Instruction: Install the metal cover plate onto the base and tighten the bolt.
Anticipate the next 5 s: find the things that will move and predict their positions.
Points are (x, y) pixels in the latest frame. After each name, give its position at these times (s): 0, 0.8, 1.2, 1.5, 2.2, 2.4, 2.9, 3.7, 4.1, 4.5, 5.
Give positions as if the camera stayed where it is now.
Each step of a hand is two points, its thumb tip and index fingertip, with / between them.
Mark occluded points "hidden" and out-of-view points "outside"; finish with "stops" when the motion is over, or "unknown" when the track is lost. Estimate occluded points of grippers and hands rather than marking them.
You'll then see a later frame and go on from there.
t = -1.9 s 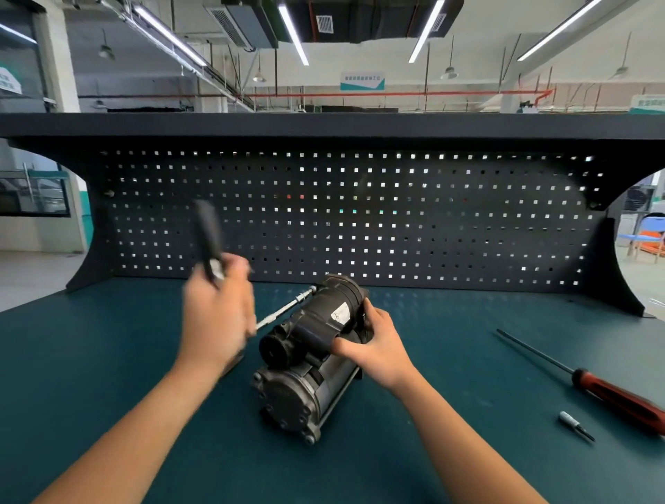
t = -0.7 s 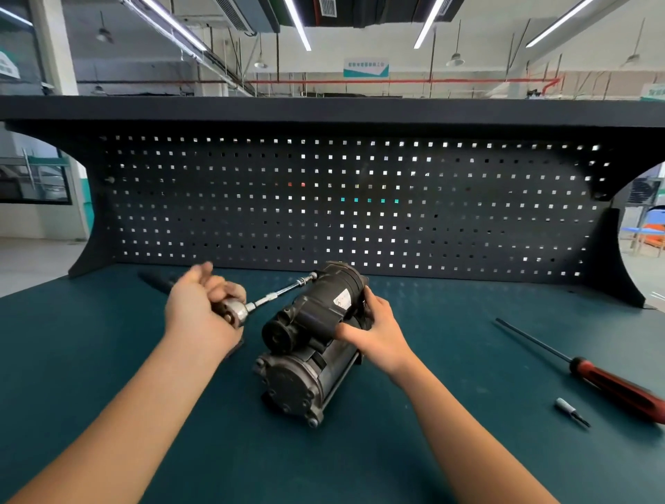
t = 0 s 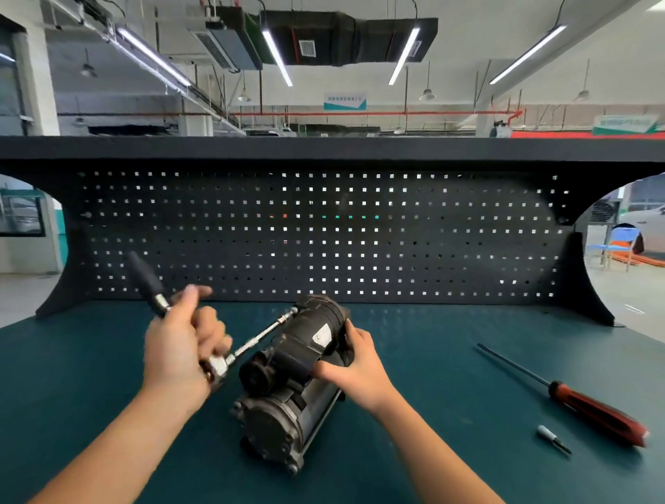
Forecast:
ratchet wrench with black handle and extension: (179, 324) (173, 366) (212, 332) (176, 353) (171, 349) (181, 320) (170, 356) (169, 334) (264, 338) (180, 368) (277, 342)
left hand: (195, 288)/(204, 306) (178, 339)/(179, 342) (245, 301)/(252, 299) (191, 331)/(188, 331) (181, 324)/(174, 330) (211, 300)/(212, 301) (180, 335)/(169, 343) (188, 307)/(186, 312) (295, 333)/(296, 344) (191, 338)/(180, 350) (295, 332)/(293, 333)

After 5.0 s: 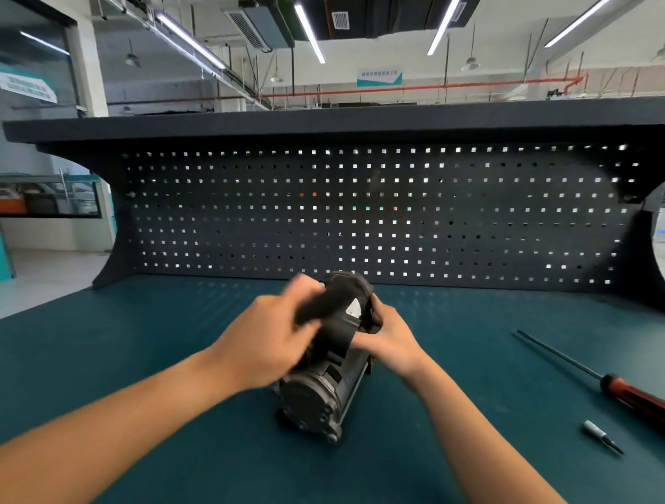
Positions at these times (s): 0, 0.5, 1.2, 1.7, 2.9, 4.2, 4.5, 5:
ratchet wrench with black handle and extension: (301, 316) (209, 293) (207, 324) (274, 315) (213, 349) (218, 297) (201, 317) (324, 304)
left hand: (320, 307)/(318, 307) (231, 269)/(230, 284) (221, 297)/(213, 309) (294, 295)/(296, 300) (226, 326)/(217, 335) (241, 267)/(247, 280) (219, 295)/(210, 297) (348, 305)/(352, 305)

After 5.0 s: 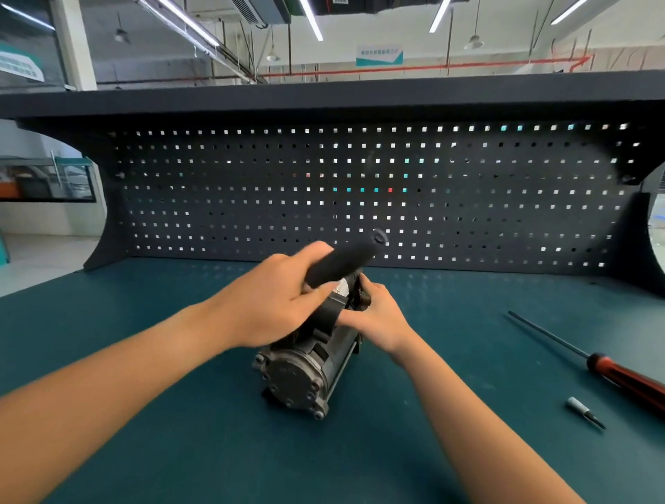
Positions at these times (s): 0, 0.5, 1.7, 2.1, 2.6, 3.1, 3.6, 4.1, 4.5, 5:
ratchet wrench with black handle and extension: (309, 281) (185, 281) (194, 284) (233, 251) (200, 325) (261, 293) (306, 295) (190, 296) (302, 327) (193, 255)
left hand: (332, 281)/(337, 282) (206, 255)/(205, 258) (214, 251)/(220, 262) (265, 237)/(269, 239) (207, 303)/(210, 303) (299, 281)/(304, 268) (329, 291)/(341, 283) (184, 266)/(193, 272) (307, 322)/(330, 303) (217, 232)/(211, 238)

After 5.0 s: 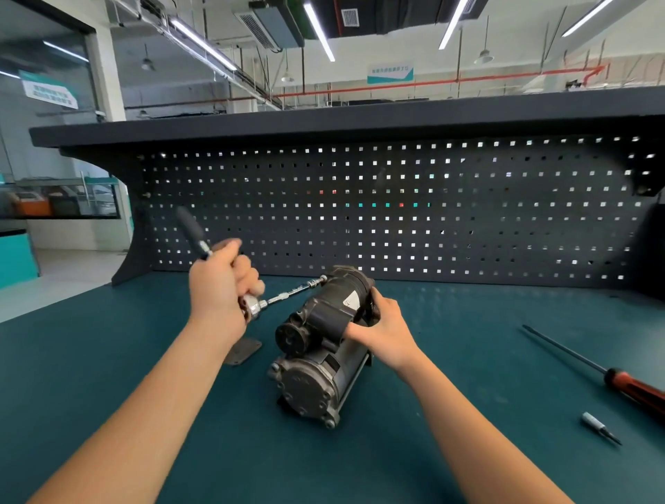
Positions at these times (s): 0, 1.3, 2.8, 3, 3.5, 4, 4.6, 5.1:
ratchet wrench with black handle and extension: (217, 270) (215, 295) (222, 258) (243, 242) (216, 283) (223, 282) (102, 364) (112, 380)
black and grey metal compressor unit: (323, 345) (327, 346) (327, 346) (331, 343) (325, 346) (323, 345) (365, 346) (358, 346)
left hand: (239, 249)/(234, 255) (218, 261)/(231, 276) (239, 238)/(227, 255) (259, 222)/(251, 242) (241, 252)/(245, 267) (245, 252)/(249, 264) (135, 354)/(116, 369) (148, 371)/(137, 356)
right hand: (331, 328)/(341, 297) (337, 324)/(347, 289) (335, 326)/(351, 293) (338, 322)/(352, 291) (333, 325)/(349, 292) (334, 327)/(340, 296) (422, 316)/(416, 306) (357, 319)/(397, 293)

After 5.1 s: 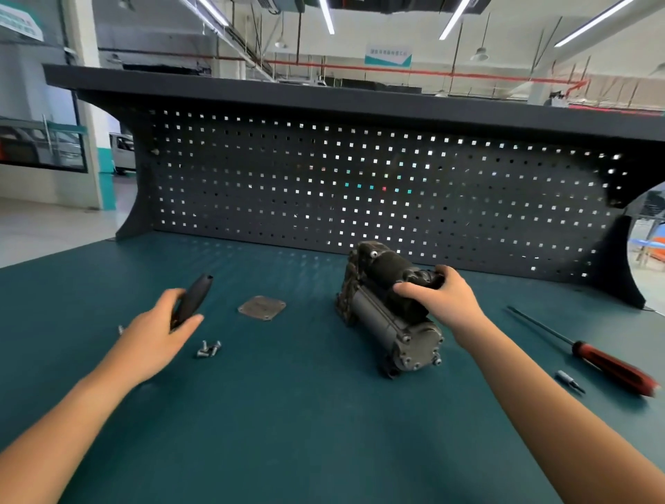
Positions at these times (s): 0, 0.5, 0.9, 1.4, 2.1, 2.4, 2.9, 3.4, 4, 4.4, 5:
ratchet wrench with black handle and extension: (175, 319) (139, 330) (146, 343) (140, 345) stops
black and grey metal compressor unit: (389, 308) (387, 308) (394, 308) (404, 303) (423, 289) (427, 287) (430, 289) (423, 300) (401, 321) (391, 331) (391, 331)
square metal cover plate: (262, 308) (262, 308) (262, 308) (262, 308) (262, 308) (262, 308) (262, 308) (262, 308) (262, 308) (268, 306) (267, 384)
left hand: (200, 315)/(189, 302) (171, 321)/(166, 311) (168, 322)/(170, 317) (315, 267)/(313, 252) (387, 252)/(380, 244) (397, 244)/(387, 242) (404, 246)/(391, 254) (388, 262)/(382, 279) (345, 292)/(345, 297) (271, 316)/(272, 311) (278, 404)/(265, 367)
right hand: (394, 284)/(423, 266) (405, 276)/(423, 267) (426, 271)/(435, 265) (443, 271)/(445, 263) (461, 268)/(455, 262) (475, 261)/(467, 257) (460, 269)/(467, 264) (461, 277)/(462, 274) (439, 289)/(435, 287) (507, 324)/(499, 321) (399, 355)/(392, 349)

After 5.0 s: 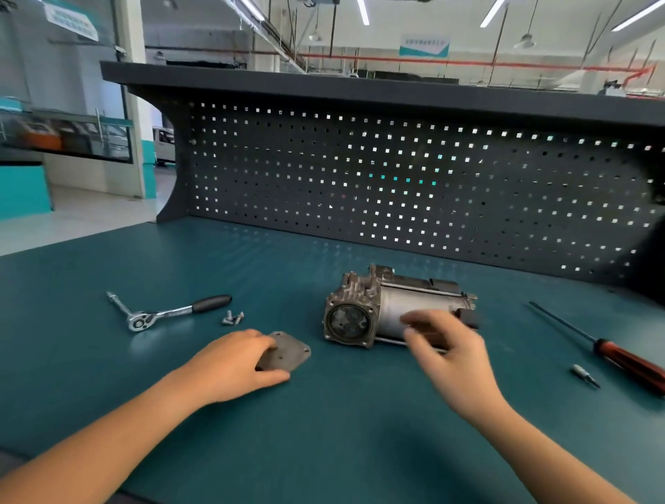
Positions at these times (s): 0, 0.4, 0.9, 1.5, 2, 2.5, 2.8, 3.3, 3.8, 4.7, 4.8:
square metal cover plate: (283, 353) (320, 340) (345, 328) (349, 325) (345, 326) (350, 327) (350, 324) (351, 326) (350, 331) stops
small silver bolt: hidden hidden hidden hidden (241, 316) (271, 316) (291, 315) (329, 315) (334, 322) (329, 310) (329, 308)
left hand: (291, 369)/(282, 338) (306, 315)/(296, 340) (328, 305)/(335, 307) (235, 306)/(232, 313) (235, 312)/(231, 313) (278, 293)/(273, 298) (327, 318)/(327, 318) (327, 318)/(330, 314) (336, 328)/(336, 325) (327, 311)/(328, 304) (327, 310)/(328, 302)
right hand: (405, 331)/(397, 324) (332, 367)/(338, 331) (349, 365)/(356, 296) (356, 354)/(363, 299) (355, 357)/(356, 302) (360, 362)/(366, 306) (357, 361)/(364, 303) (361, 356)/(360, 305) (366, 342)/(352, 316) (357, 320)/(348, 304) (357, 320)/(349, 304)

